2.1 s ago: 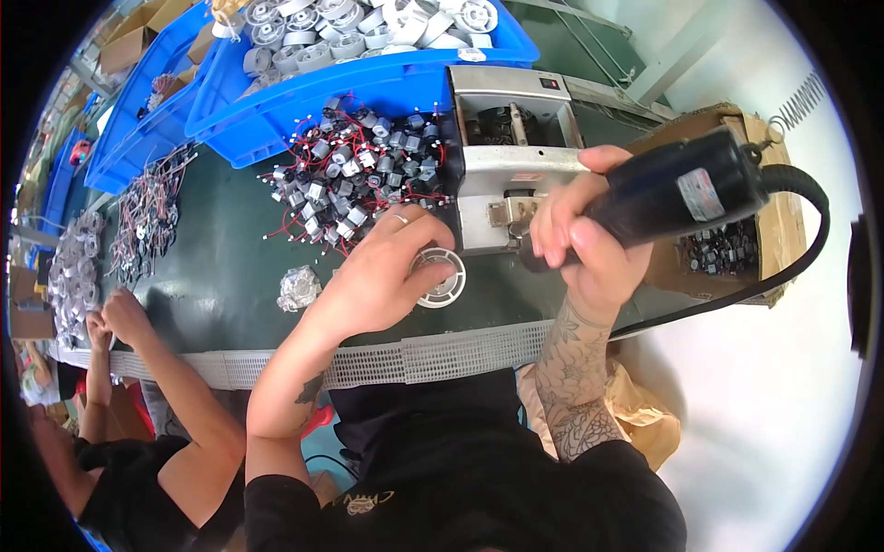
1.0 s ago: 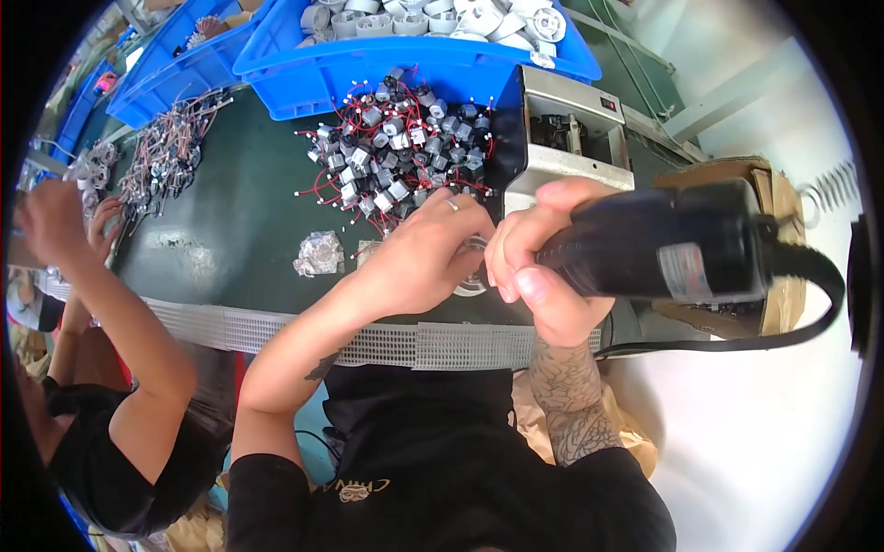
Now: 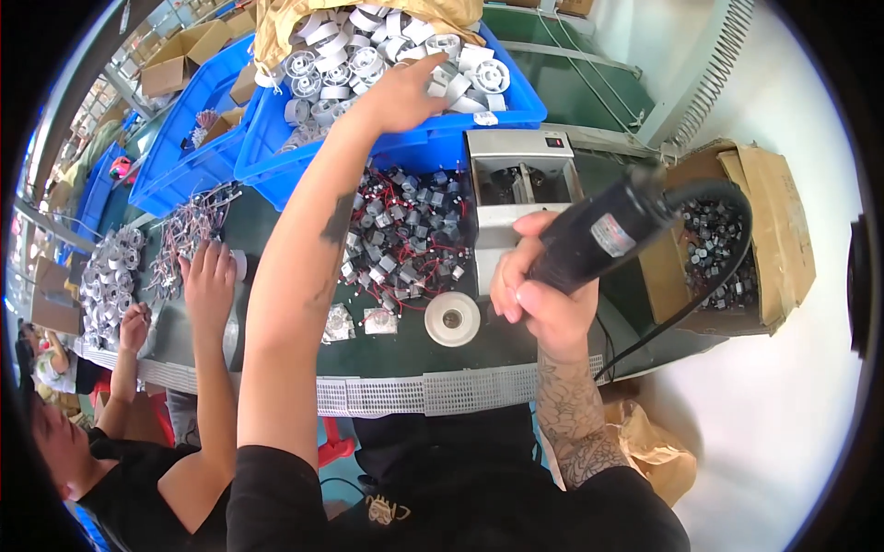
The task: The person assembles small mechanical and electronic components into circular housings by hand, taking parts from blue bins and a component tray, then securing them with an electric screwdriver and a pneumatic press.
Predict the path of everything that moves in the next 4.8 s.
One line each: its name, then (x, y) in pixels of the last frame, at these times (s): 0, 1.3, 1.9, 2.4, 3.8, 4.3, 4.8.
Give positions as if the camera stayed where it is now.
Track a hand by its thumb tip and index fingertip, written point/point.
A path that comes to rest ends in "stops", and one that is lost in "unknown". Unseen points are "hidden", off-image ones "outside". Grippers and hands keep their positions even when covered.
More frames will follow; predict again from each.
black electric screwdriver: (597, 235) (626, 241) (673, 257) (657, 239) (599, 270) (539, 275) (524, 288)
white circular housing: hidden (455, 314) (455, 314) (456, 312) (445, 314) (434, 315) (430, 317)
small motor with red wires: hidden (391, 255) (438, 316) (450, 313) (456, 315) stops
left hand: (445, 99)/(446, 58) (400, 250)/(401, 237) (446, 313)/(457, 303) (448, 311)/(462, 286) (462, 311)/(463, 293) stops
right hand: (521, 290)/(522, 215) (555, 292)/(549, 204) (603, 281)/(622, 192) (575, 248)/(606, 190) (553, 333)/(542, 206) (493, 324)/(491, 207) (484, 328)/(479, 221)

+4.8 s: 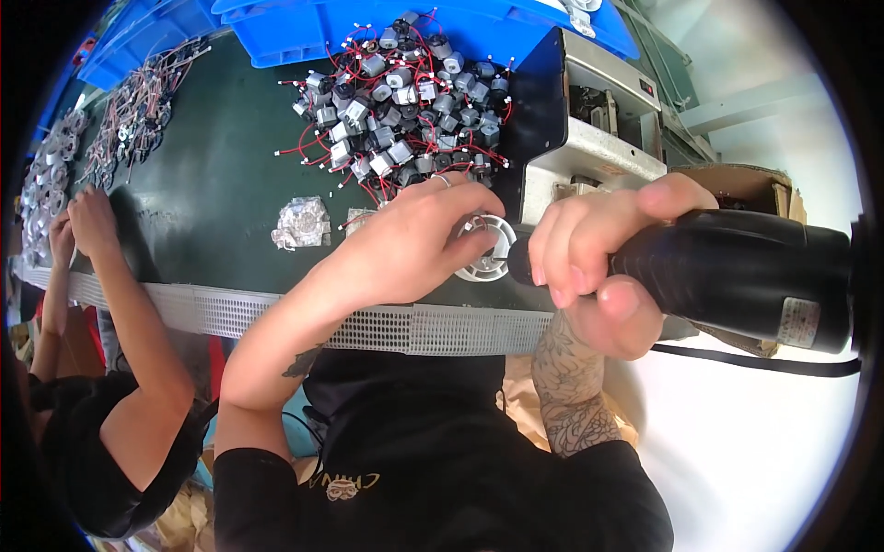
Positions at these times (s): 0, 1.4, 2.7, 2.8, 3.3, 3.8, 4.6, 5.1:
black electric screwdriver: (711, 273) (692, 206) (715, 227) (718, 224) (731, 230) (761, 282) (737, 233) (760, 276)
white circular housing: (483, 248) (158, 57) hidden hidden hidden hidden hidden hidden
small motor with red wires: hidden hidden (439, 85) (406, 66) (462, 234) (480, 254) (475, 240) (474, 243)
left hand: (485, 240)/(497, 213) outside (474, 94)/(483, 86) (459, 73)/(465, 64) (465, 225)/(477, 218) (478, 253)/(500, 245) (474, 241)/(484, 218) (486, 240)/(492, 217)
right hand: (617, 301)/(660, 150) (589, 234)/(616, 153) (627, 243)/(645, 148) (628, 242)/(644, 147) (645, 239)/(662, 153) (700, 255)/(732, 191) (666, 207)/(697, 160) (657, 299)/(689, 154)

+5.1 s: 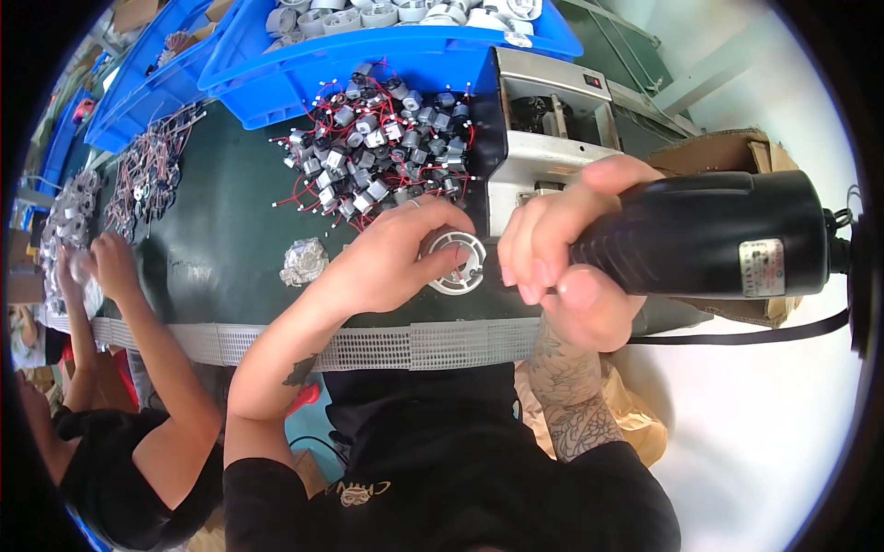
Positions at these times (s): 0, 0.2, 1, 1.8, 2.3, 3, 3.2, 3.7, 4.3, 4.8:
black electric screwdriver: (698, 235) (675, 228) (699, 246) (644, 206) (663, 219) (679, 222) (686, 224) (680, 221) (724, 246) (704, 219)
white circular housing: (454, 262) (451, 262) (427, 271) (180, 168) (180, 168) hidden hidden hidden hidden hidden
white circular housing: hidden hidden hidden hidden (463, 104) (470, 250) (473, 262) (462, 262) stops
left hand: (463, 256)/(466, 233) (463, 256)/(467, 233) (449, 256)/(458, 241) (453, 20)/(416, 17) (461, 116)/(435, 114) (476, 299)/(498, 236) (480, 297)/(451, 267) (421, 179)/(415, 152) (462, 252)/(457, 243) (463, 250)/(457, 230)
right hand: (579, 279)/(598, 135) (542, 274)/(564, 140) (646, 300)/(647, 145) (539, 250)/(564, 164) (556, 260)/(580, 168) (584, 259)/(595, 164) (597, 262)/(602, 161) (591, 261)/(598, 162) (663, 234)/(683, 162) (625, 200)/(664, 149)

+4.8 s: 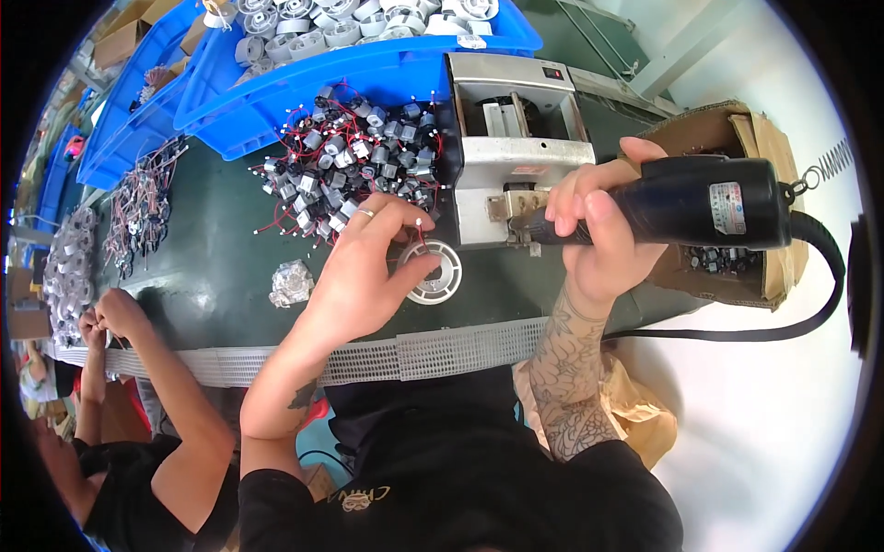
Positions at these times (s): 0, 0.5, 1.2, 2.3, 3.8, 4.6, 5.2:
black electric screwdriver: (677, 204) (658, 243) (595, 262) (600, 201) (630, 212) (640, 209) (682, 208)
small motor with red wires: hidden hidden hidden hidden (324, 217) (416, 267) (424, 265)
left hand: (434, 261)/(427, 242) (437, 260)/(434, 242) (438, 260)/(436, 238) (449, 15)/outside (336, 242)/(345, 207) (443, 263)/(446, 250) (428, 262)/(430, 232)
right hand: (586, 194)/(627, 134) (566, 291)/(578, 126) (467, 290)/(465, 166) (497, 252)/(510, 163) (524, 252)/(547, 156) (548, 241)/(573, 149) (608, 196)/(635, 129)

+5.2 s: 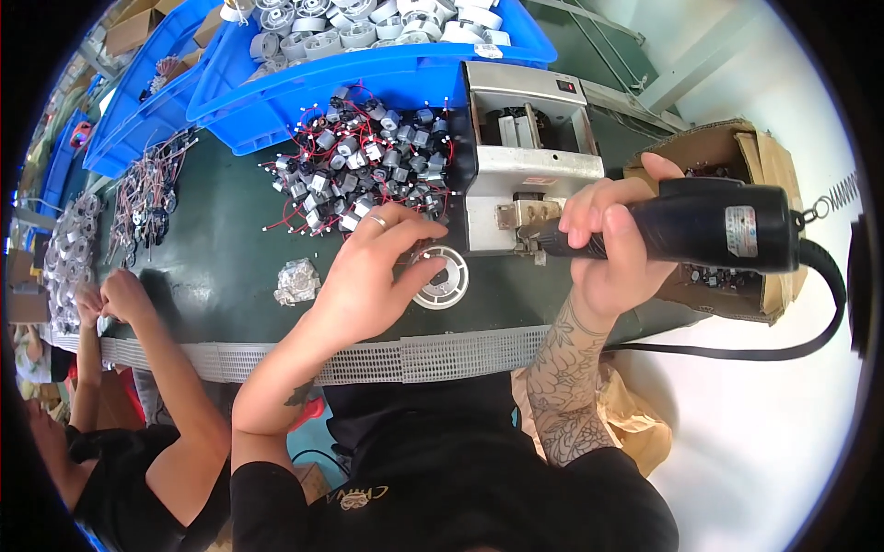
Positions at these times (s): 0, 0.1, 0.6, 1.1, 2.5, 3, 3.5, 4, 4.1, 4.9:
black electric screwdriver: (687, 224) (683, 216) (673, 208) (641, 234) (651, 229) (627, 202) (649, 230) (640, 216) (639, 215) (678, 226)
white circular housing: (438, 276) (438, 277) (435, 277) (432, 280) (156, 208) (156, 208) hidden hidden hidden hidden
white circular housing: hidden hidden hidden hidden hidden outside (436, 276) stops
small motor with red wires: hidden hidden hidden hidden hidden hidden hidden (365, 211) (355, 214) (434, 275)
left hand: (437, 267)/(440, 237) (438, 268)/(438, 240) (441, 269)/(447, 247) (448, 270)/(452, 247) (295, 71)/(288, 57) (410, 20)/outside (437, 308)/(431, 261) (355, 231)/(370, 213) (351, 218)/(359, 204) (438, 272)/(457, 267)
right hand: (617, 209)/(645, 145) (612, 203)/(639, 145) (588, 213)/(619, 152) (508, 280)/(532, 148) (535, 282)/(563, 180) (518, 250)/(539, 164) (533, 278)/(559, 175) (528, 264)/(550, 170) (522, 265)/(550, 171) (590, 249)/(612, 156)

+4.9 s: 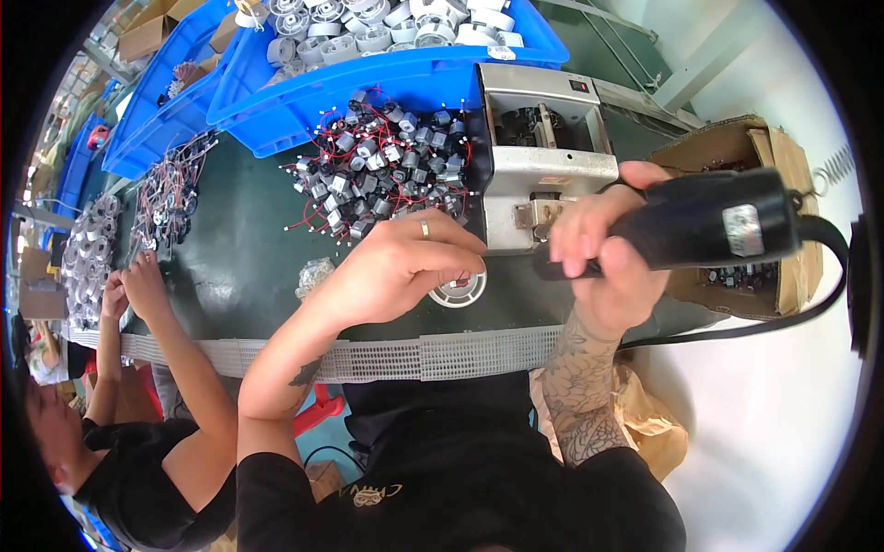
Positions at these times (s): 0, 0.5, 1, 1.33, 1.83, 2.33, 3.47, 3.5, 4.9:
black electric screwdriver: (691, 224) (699, 217) (693, 224) (686, 246) (637, 227) (619, 248) (632, 215) (630, 213) (657, 220)
left hand: (457, 270)/(475, 265) (441, 277)/(453, 272) (459, 269)/(472, 256) (457, 272)/(475, 258) (459, 268)/(470, 245) (460, 269)/(469, 250) (346, 55)/(344, 26) (346, 56)/(345, 26) (361, 240)/(349, 214)
right hand: (603, 246)/(624, 154) (607, 204)/(644, 150) (592, 254)/(624, 145) (609, 302)/(610, 144) (510, 282)/(529, 143) (468, 290)/(485, 179) (531, 261)/(550, 169) (530, 258)/(550, 169) (557, 264)/(569, 163)

